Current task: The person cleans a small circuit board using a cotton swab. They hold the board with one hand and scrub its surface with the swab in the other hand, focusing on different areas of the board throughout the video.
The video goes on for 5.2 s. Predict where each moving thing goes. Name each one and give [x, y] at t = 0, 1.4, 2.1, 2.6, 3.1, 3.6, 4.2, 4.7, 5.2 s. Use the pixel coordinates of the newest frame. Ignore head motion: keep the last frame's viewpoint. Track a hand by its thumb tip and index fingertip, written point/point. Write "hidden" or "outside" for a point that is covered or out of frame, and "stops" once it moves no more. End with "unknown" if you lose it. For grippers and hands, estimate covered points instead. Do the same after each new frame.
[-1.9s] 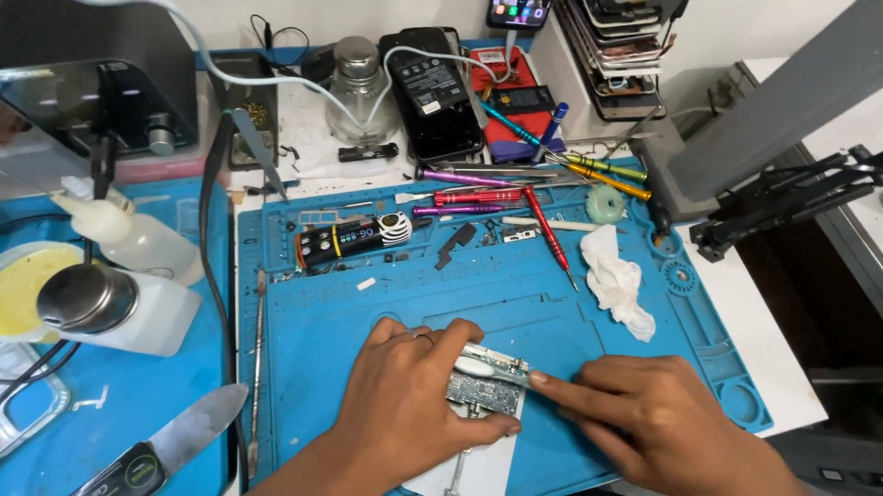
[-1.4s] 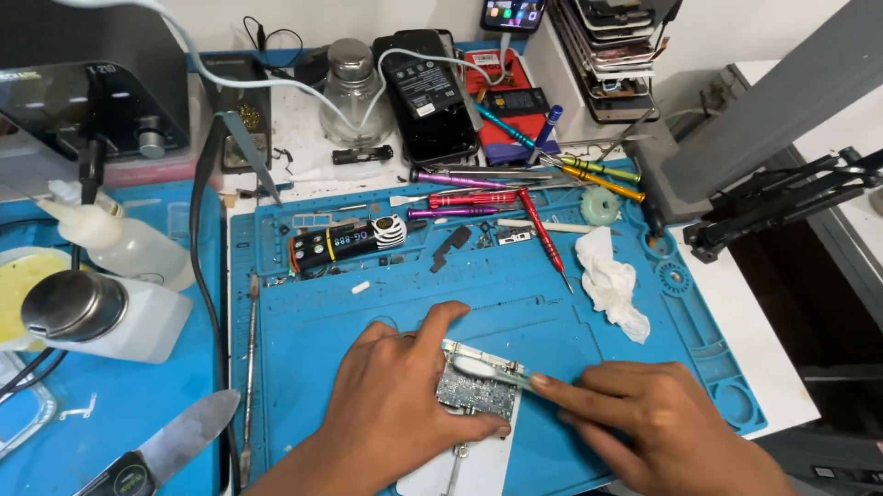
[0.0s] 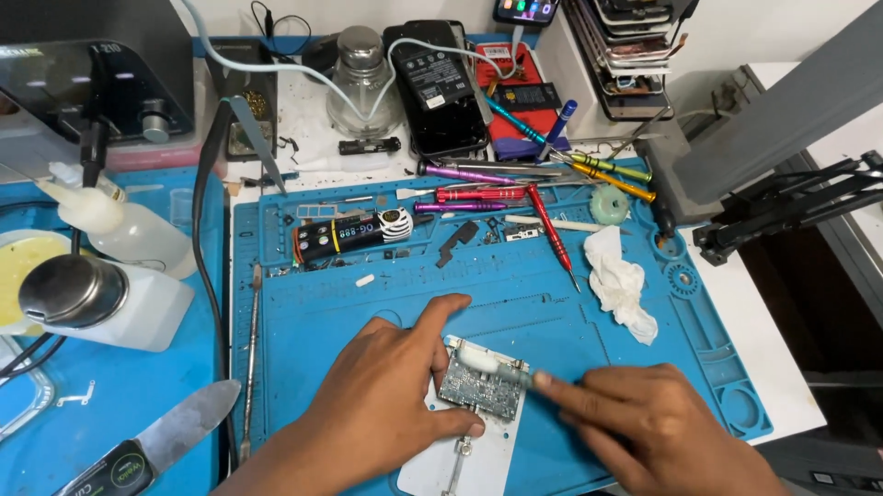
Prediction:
white and green toothbrush: [541, 383] [531, 398] [542, 373] [534, 393] [538, 404] [555, 398] [565, 393] [566, 401] [577, 396]
left hand: [485, 435]/[471, 301] [443, 370]/[474, 306] [462, 329]/[464, 299] [461, 328]/[466, 301] [465, 330]/[466, 302] [467, 334]/[469, 304] [468, 336]/[468, 303] stops
right hand: [572, 418]/[532, 374] [561, 434]/[521, 390] [571, 414]/[537, 370] [556, 430]/[525, 384] [569, 440]/[529, 397] [582, 437]/[546, 390] [591, 435]/[556, 386] [595, 440]/[557, 393] [603, 437]/[568, 387]

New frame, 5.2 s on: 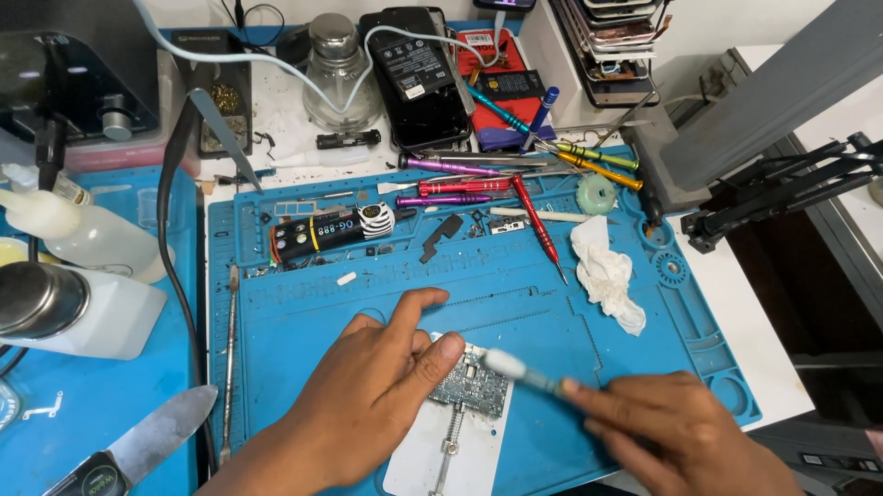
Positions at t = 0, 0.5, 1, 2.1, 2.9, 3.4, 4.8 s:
small circuit board clamped in a white holder: [458, 408] [464, 413] [481, 394] [487, 394] [498, 404] stops
white and green toothbrush: [566, 390] [616, 367] [631, 378] [545, 374] [532, 424] [531, 414] [541, 432]
left hand: [457, 338]/[459, 303] [473, 424]/[479, 348] [486, 405]/[477, 329] [467, 414]/[463, 319] [477, 444]/[445, 374] [470, 438]/[462, 360] [471, 443]/[461, 370]
right hand: [592, 430]/[557, 381] [627, 408]/[623, 356] [634, 415]/[640, 366] [566, 417]/[543, 367] [565, 459]/[530, 421] [554, 451]/[525, 406] [572, 470]/[536, 426]

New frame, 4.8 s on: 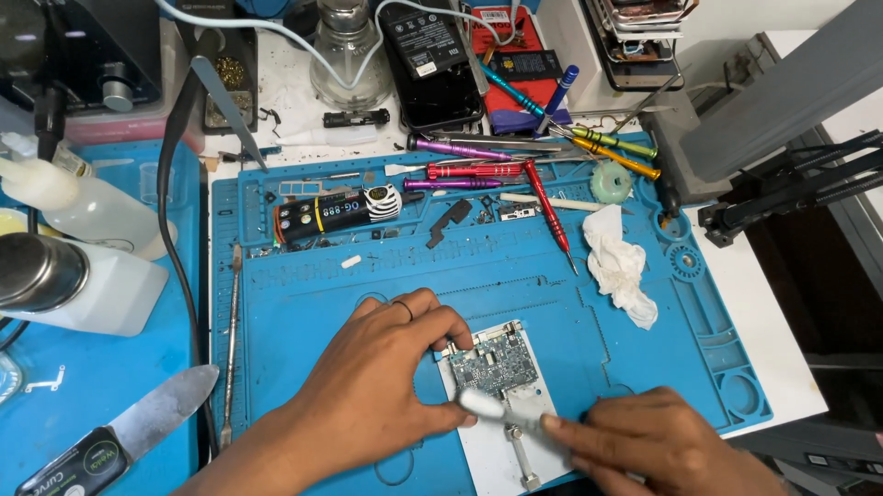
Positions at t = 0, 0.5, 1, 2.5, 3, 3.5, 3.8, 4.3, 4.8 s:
small circuit board clamped in a white holder: [502, 395] [500, 393] [501, 393] [483, 399] stops
white and green toothbrush: [545, 423] [553, 424] [562, 397] [568, 394] [561, 416] [561, 413] [574, 374] [578, 380] [569, 395]
left hand: [473, 430]/[466, 357] [481, 428]/[482, 341] [480, 416]/[481, 348] [490, 415]/[481, 346] [490, 415]/[484, 345] [489, 413]/[484, 348] [488, 415]/[484, 345] [488, 414]/[485, 346] [490, 412]/[483, 334]
right hand: [575, 462]/[540, 416] [576, 459]/[544, 418] [589, 436]/[557, 384] [593, 438]/[562, 386] [584, 456]/[548, 406] [581, 451]/[547, 402] [597, 417]/[567, 366] [604, 424]/[571, 373] [593, 433]/[563, 387]

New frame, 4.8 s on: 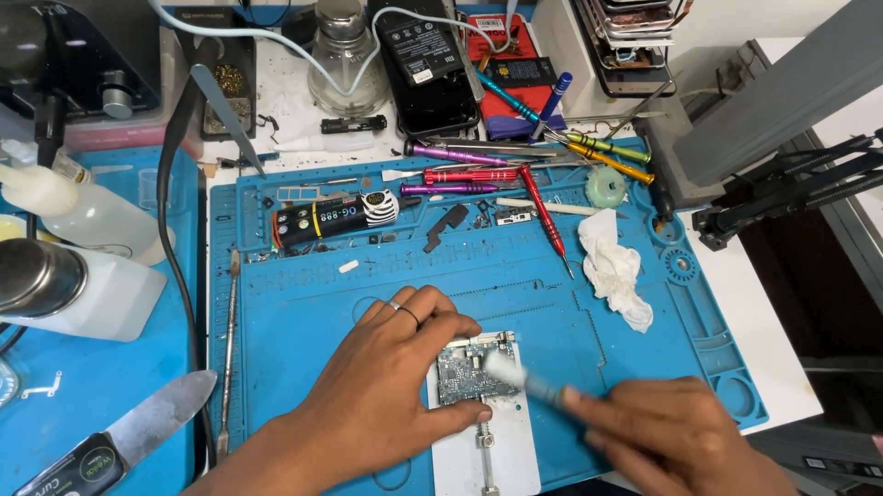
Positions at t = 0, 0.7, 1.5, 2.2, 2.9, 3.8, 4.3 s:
small circuit board clamped in a white holder: [481, 402] [481, 403] [482, 403] [481, 402] [491, 377] [491, 396] [488, 397]
white and green toothbrush: [566, 398] [556, 401] [552, 385] [540, 383] [607, 358] [537, 439] [535, 429]
left hand: [487, 415]/[480, 337] [488, 416]/[481, 341] [489, 418]/[479, 334] [447, 416]/[483, 329] [468, 402]/[467, 322] [479, 458]/[486, 332] [475, 461]/[489, 343]
right hand: [590, 436]/[560, 389] [580, 445]/[548, 393] [574, 424]/[545, 375] [562, 423]/[533, 370] [618, 405]/[616, 347] [563, 479]/[535, 433] [562, 461]/[531, 418]

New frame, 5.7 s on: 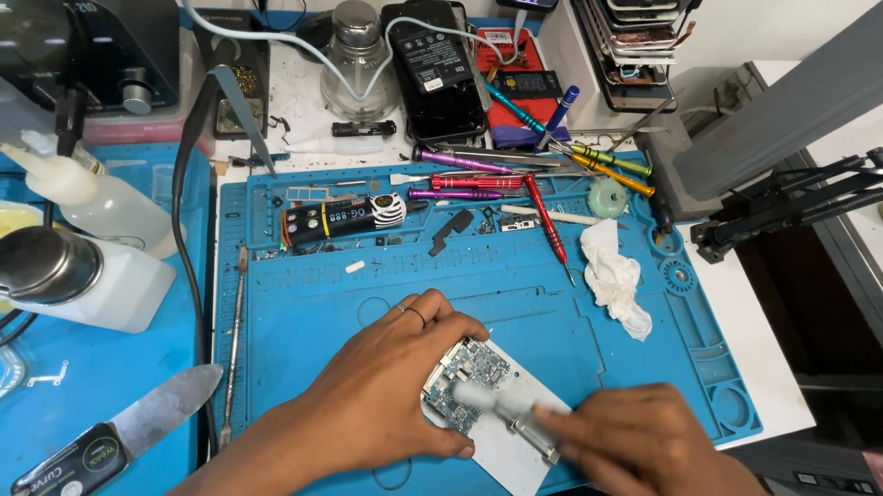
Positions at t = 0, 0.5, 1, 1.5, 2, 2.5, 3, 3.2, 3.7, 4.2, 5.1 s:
small circuit board clamped in a white holder: [491, 404] [490, 400] [489, 380] stops
white and green toothbrush: [537, 415] [527, 429] [558, 353] [542, 356] [549, 345] [551, 348] [549, 352] [529, 389] [539, 368] [530, 341] [536, 288]
crumpled white tissue: [614, 278] [614, 278] [614, 278] [614, 278] [614, 278] [614, 278] [614, 278] [614, 278] [614, 278] [600, 244] [592, 246]
left hand: [469, 461]/[484, 339] [468, 460]/[478, 346] [487, 437]/[468, 328] [486, 435]/[490, 327] [485, 438]/[482, 294] [478, 433]/[484, 299] [480, 433]/[484, 300] [480, 432]/[487, 300] stops
right hand: [557, 447]/[532, 406] [554, 457]/[522, 417] [595, 388]/[559, 347] [576, 386]/[541, 346] [583, 371]/[545, 337] [580, 375]/[547, 341] [593, 369]/[546, 340] [583, 403]/[524, 378] [592, 362]/[536, 359] [588, 332]/[524, 327] [554, 268]/[524, 267]

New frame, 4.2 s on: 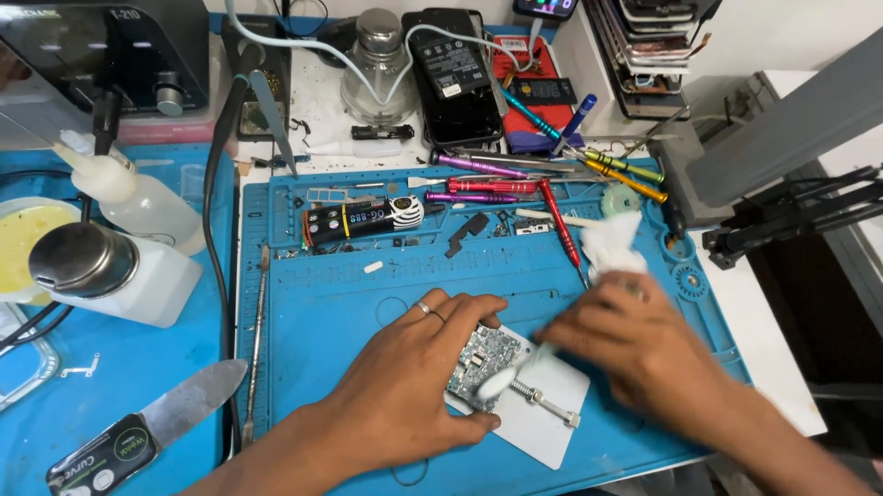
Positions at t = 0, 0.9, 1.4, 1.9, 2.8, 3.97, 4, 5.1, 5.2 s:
white and green toothbrush: [544, 343] [551, 290] [553, 286] [534, 327] [535, 327] [548, 306] [536, 327] [527, 314] [547, 287]
crumpled white tissue: [614, 248] [606, 250] [597, 229] [606, 255] [612, 259] [614, 248] [612, 255] [607, 255] [603, 250]
red precision screwdriver: [563, 234] [563, 234] [563, 234] [563, 234] [558, 235] [559, 233] [559, 233] [540, 238] [540, 237]
right hand: [601, 335]/[538, 329] [569, 271]/[539, 269] [585, 265]/[546, 265] [528, 318]/[522, 313] [527, 325]/[522, 316] [548, 302]/[534, 297] [532, 323]/[525, 313] [529, 305]/[520, 302] [574, 261]/[544, 266]

